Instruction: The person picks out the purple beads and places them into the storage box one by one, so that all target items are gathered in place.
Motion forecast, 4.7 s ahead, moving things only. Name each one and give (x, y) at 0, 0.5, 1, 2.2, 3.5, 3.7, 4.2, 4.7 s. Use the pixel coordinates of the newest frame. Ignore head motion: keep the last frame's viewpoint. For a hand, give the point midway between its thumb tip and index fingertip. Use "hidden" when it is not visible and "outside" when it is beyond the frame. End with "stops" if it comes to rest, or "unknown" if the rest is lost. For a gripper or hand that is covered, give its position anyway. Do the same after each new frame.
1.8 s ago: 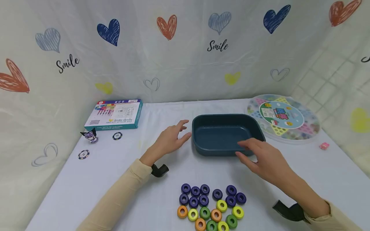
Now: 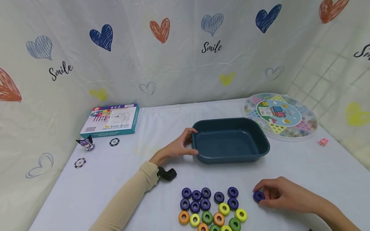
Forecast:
purple ring bead: (259, 196) (249, 166) (229, 136) (201, 134) stops
right hand: (264, 199) (255, 168) (234, 138) (205, 135) (213, 141) (215, 150) (232, 189) (238, 193)

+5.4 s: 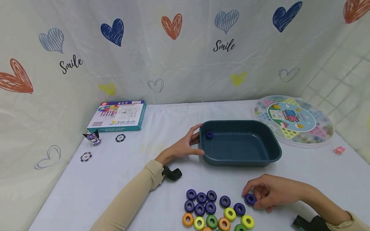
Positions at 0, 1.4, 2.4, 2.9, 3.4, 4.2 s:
purple ring bead: (250, 199) (232, 141) (212, 138) (209, 141) stops
right hand: (256, 202) (236, 142) (216, 140) (216, 141) (218, 144) (220, 140)

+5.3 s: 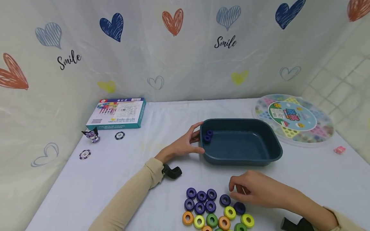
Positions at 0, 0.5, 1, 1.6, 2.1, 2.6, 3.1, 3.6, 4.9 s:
purple ring bead: (239, 208) (239, 204) (245, 196) (248, 194) (246, 176) (238, 149) (228, 139) (218, 136) (209, 146)
right hand: (235, 197) (241, 206) (250, 199) (253, 197) (251, 179) (243, 152) (232, 141) (222, 138) (220, 148)

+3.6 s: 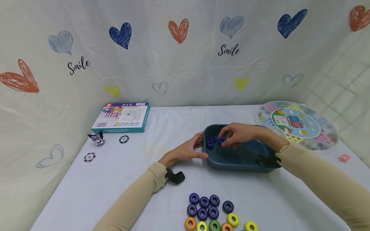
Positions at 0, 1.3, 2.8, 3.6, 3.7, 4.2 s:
purple ring bead: (221, 141) (212, 150) stops
purple ring bead: (228, 207) (228, 207) (228, 207) (229, 202) (230, 202) (240, 202)
right hand: (226, 143) (223, 153) (226, 183) (230, 205) (231, 204) (243, 205)

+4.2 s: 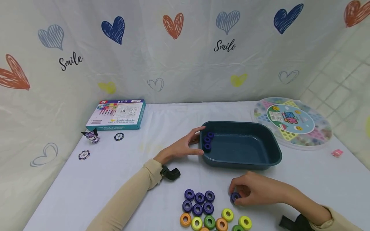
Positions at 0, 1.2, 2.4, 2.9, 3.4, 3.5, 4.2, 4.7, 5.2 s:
purple ring bead: (235, 198) (239, 192) (224, 142) (218, 148) (213, 154) (212, 154) (209, 155) stops
right hand: (238, 201) (245, 195) (229, 144) (222, 149) (222, 154) (222, 155) (222, 153) (221, 155) (214, 192)

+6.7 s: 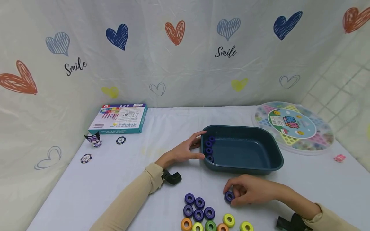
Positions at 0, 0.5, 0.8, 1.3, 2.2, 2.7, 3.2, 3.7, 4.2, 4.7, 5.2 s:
purple ring bead: (230, 196) (233, 194) (236, 185) (233, 160) (223, 139) stops
purple ring bead: (209, 213) (209, 213) (209, 213) (209, 213) (209, 213) (209, 213) (209, 213) (209, 213) (209, 213) (214, 209) (224, 203)
right hand: (234, 199) (238, 196) (240, 187) (238, 162) (226, 141) (224, 142) (223, 141) (224, 145) (213, 200) (218, 211) (229, 205)

